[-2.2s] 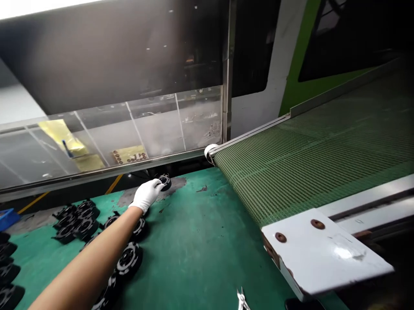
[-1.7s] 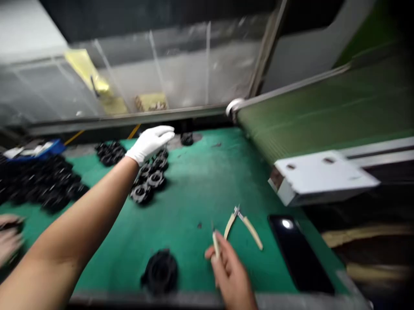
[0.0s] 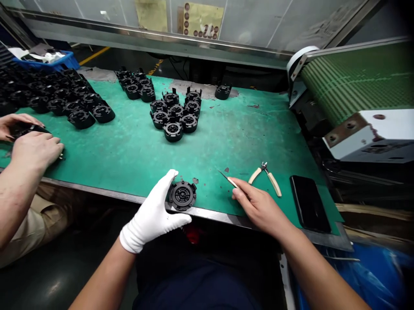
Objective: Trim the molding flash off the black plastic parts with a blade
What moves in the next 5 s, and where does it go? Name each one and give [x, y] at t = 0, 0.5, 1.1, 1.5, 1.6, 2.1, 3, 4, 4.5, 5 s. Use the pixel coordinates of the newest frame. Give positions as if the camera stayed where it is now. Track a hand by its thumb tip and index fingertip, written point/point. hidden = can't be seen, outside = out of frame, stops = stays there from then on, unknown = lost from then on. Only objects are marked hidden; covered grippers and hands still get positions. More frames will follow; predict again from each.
round black plastic part: [182, 195] [192, 194] [192, 195] [193, 194] [193, 194] [176, 185] [177, 178] [184, 191] [189, 193] [192, 196]
slim craft knife: [233, 183] [218, 194] [222, 200] [233, 190] [234, 190] [230, 191] [225, 174] [222, 183] [208, 195] [211, 198]
left hand: [190, 218]/[174, 172] [197, 206]/[189, 172] [202, 205]/[192, 172] [197, 210]/[192, 173] [198, 213]/[192, 173] [172, 181]/[170, 165] [175, 184]/[174, 159] [186, 203]/[187, 170] [203, 203]/[189, 174] [207, 206]/[193, 176]
right hand: [234, 190]/[227, 181] [227, 200]/[216, 193] [234, 201]/[224, 191] [240, 192]/[233, 188] [238, 195]/[232, 191] [234, 196]/[226, 191] [230, 175]/[224, 172] [227, 184]/[218, 179] [214, 199]/[205, 192] [218, 204]/[210, 194]

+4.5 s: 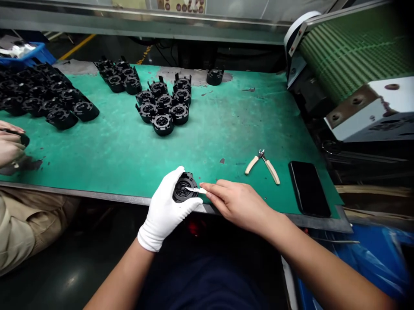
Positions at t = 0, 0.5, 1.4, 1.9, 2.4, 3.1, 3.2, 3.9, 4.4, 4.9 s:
left hand: [198, 199]/[181, 169] [202, 201]/[185, 172] [203, 203]/[183, 173] [203, 201]/[180, 159] [206, 196]/[182, 164] [206, 196]/[181, 165] stops
right hand: [209, 194]/[200, 187] [213, 199]/[206, 188] [213, 202]/[208, 189] [213, 193]/[207, 189] [209, 188]/[206, 186] [210, 191]/[209, 188] [209, 189]/[210, 187] [209, 199]/[209, 204] [209, 198]/[207, 202] [210, 192]/[215, 198]

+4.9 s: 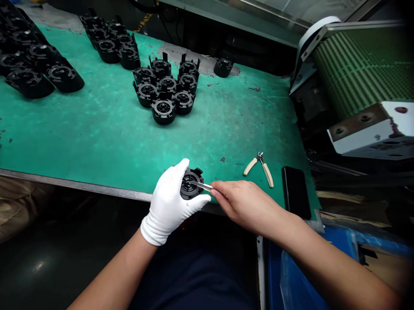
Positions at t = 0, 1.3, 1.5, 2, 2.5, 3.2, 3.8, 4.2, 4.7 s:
round black plastic part: [191, 185] [191, 183] [193, 184] [191, 184] [190, 184] [191, 185] [199, 183] stops
slim craft knife: [206, 187] [225, 184] [226, 183] [213, 181] [209, 179] [209, 193] [216, 163] [220, 186] [224, 190]
left hand: [208, 199]/[186, 162] [203, 197]/[193, 193] [204, 195]/[192, 170] [206, 198]/[181, 164] [206, 199]/[183, 164] [206, 198]/[184, 165] [209, 227]/[190, 195] [210, 199]/[190, 164] [211, 198]/[194, 166]
right hand: [213, 192]/[215, 197] [231, 188]/[219, 182] [232, 187]/[220, 183] [214, 183]/[204, 185] [218, 182]/[212, 178] [216, 200]/[207, 194] [216, 175]/[208, 168] [230, 191]/[220, 187] [230, 199]/[221, 193]

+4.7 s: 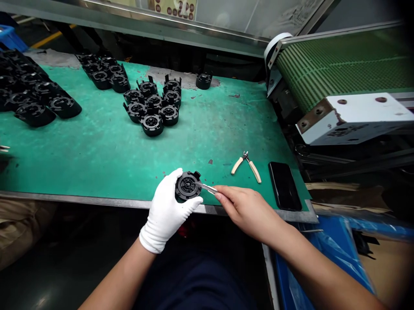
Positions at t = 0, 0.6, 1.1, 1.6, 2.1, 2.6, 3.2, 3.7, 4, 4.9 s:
slim craft knife: [210, 189] [203, 195] [206, 173] [207, 187] [208, 197] [209, 191] [207, 186] [214, 200] [214, 195] [213, 189]
left hand: [199, 197]/[181, 170] [201, 196]/[180, 172] [197, 224]/[177, 195] [202, 201]/[182, 171] [203, 202]/[183, 171] [204, 200]/[184, 172] [203, 196]/[189, 175] [209, 197]/[190, 177] [210, 195]/[194, 181] [197, 200]/[199, 168]
right hand: [216, 196]/[209, 193] [209, 199]/[205, 208] [209, 178]/[199, 172] [216, 191]/[208, 187] [215, 202]/[206, 198] [214, 195]/[205, 189] [213, 188]/[208, 181] [222, 201]/[215, 195] [222, 199]/[217, 192] [219, 191]/[213, 186]

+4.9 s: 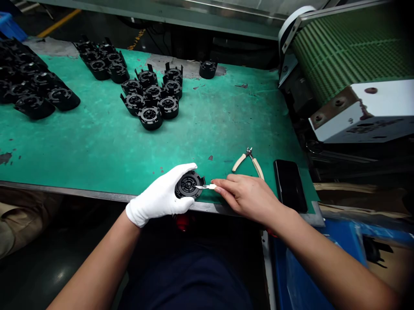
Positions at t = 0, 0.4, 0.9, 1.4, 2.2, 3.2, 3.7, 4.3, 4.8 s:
round black plastic part: [189, 185] [190, 192] [190, 192] [191, 193] [193, 191] [174, 190] [181, 191] [185, 190] [181, 188]
slim craft knife: [211, 187] [214, 200] [210, 203] [210, 205] [206, 203] [197, 192] [200, 188] [197, 187] [203, 198]
left hand: [193, 198]/[196, 165] [203, 206]/[186, 172] [204, 208]/[186, 174] [204, 207]/[187, 173] [204, 206]/[190, 170] [188, 201]/[171, 169] [195, 197]/[172, 174] [197, 195]/[176, 173] [192, 202]/[177, 164]
right hand: [217, 189]/[212, 184] [222, 204]/[214, 200] [219, 212]/[208, 202] [217, 212]/[207, 203] [215, 209]/[203, 206] [204, 198]/[198, 189] [206, 192]/[201, 184] [204, 191]/[200, 184] [210, 203]/[203, 197]

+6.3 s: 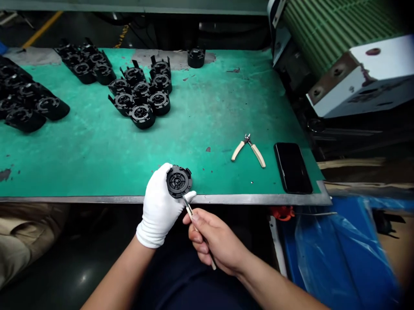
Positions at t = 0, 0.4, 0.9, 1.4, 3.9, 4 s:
round black plastic part: [179, 181] [179, 181] [180, 181] [173, 181] [178, 206] [181, 201]
slim craft knife: [192, 217] [170, 237] [216, 223] [227, 191] hidden hidden
left hand: [192, 191]/[169, 166] [197, 193]/[169, 165] [196, 188]/[172, 167] [165, 186]/[163, 164] [164, 195]/[171, 186] [170, 193]/[180, 185]
right hand: [192, 212]/[187, 223] [175, 239]/[167, 253] [210, 215]/[202, 230] [228, 190]/[217, 188] unknown

